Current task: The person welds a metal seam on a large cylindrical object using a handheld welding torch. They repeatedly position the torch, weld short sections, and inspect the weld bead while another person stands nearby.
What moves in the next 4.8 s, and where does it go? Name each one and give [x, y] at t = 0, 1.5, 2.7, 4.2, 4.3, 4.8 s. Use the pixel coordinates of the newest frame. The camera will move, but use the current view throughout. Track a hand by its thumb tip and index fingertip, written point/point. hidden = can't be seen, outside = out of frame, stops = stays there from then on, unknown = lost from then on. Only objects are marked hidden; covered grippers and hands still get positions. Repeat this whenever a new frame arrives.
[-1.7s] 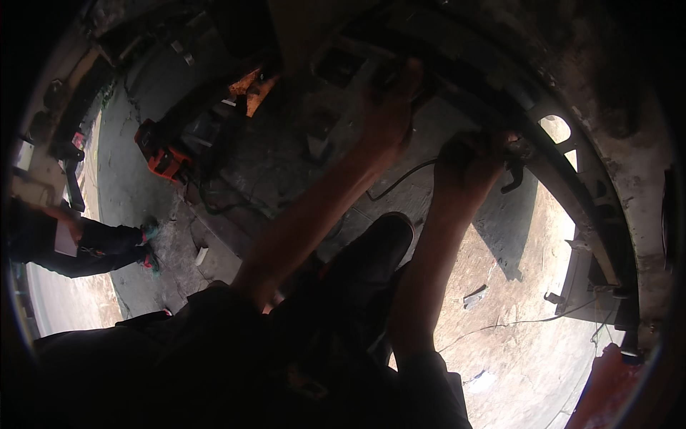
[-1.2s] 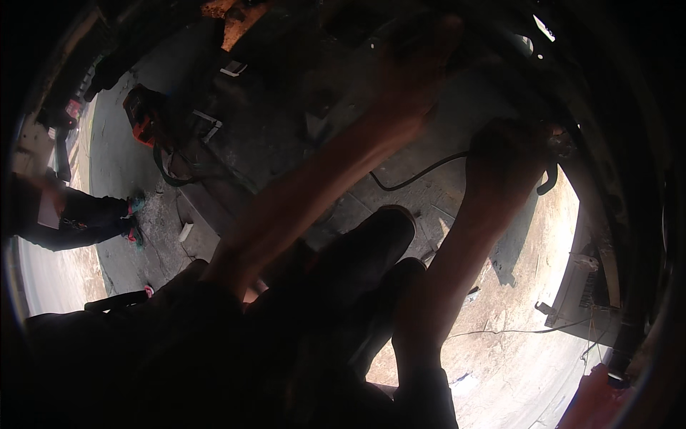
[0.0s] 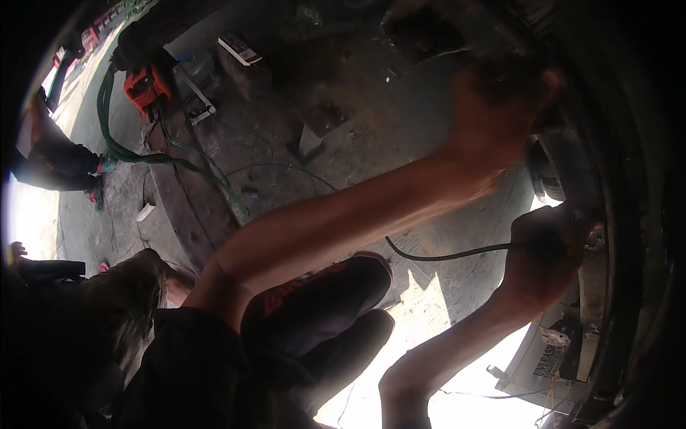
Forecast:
black welding electrode holder: [568, 234] [559, 242] [606, 298] [491, 295] [482, 295] [467, 295]
left hand: [552, 76]/[545, 75] [477, 67]/[522, 76] [521, 94]/[522, 63] [523, 53]/[520, 76] [520, 50]/[523, 77] [502, 50]/[531, 72]
right hand: [592, 220]/[596, 218] [554, 207]/[556, 197] [552, 183]/[528, 168] [477, 274]/[465, 284] [470, 276]/[457, 281] [457, 275]/[442, 288]

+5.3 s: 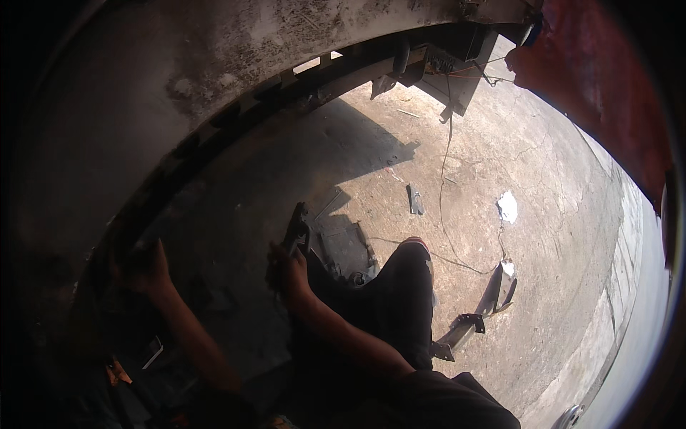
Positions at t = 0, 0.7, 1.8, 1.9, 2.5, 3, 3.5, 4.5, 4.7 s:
black welding electrode holder: [296, 232] [318, 219] [327, 215] [338, 210] [390, 226] stops
left hand: [109, 253]/[114, 221] [105, 255]/[111, 226] [88, 242]/[98, 219] [84, 241]/[94, 218] [65, 264]/[75, 251] [109, 255]/[120, 227] [172, 270]/[185, 246] [293, 341]/[286, 345] [286, 345]/[279, 349]
right hand: [275, 240]/[276, 251] [293, 235]/[297, 237] [311, 216]/[314, 218] [323, 207]/[328, 209] [367, 224]/[373, 231] [214, 255]/[205, 235] [194, 186]/[188, 180] [201, 167]/[193, 155] [194, 160]/[193, 159]

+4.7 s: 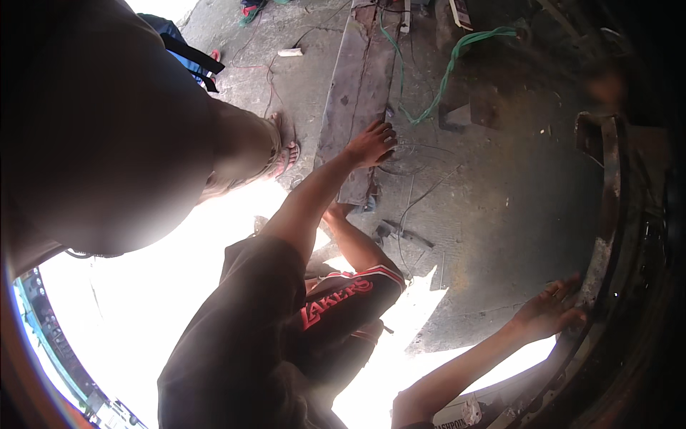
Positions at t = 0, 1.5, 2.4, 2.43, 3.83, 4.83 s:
dark safety glasses: hidden [179, 225] [268, 203] [266, 199] [278, 71] [241, 94]
left hand: [392, 158]/[393, 147] [151, 217]/[164, 198] [272, 202]/[276, 195] [268, 199]/[272, 193] [276, 69]/[280, 73] [230, 80]/[240, 91]
right hand: [583, 314]/[583, 288] [268, 248]/[270, 225] [369, 151]/[377, 139] [368, 153]/[376, 142] [394, 18]/[403, 20] [275, 39]/[277, 42]

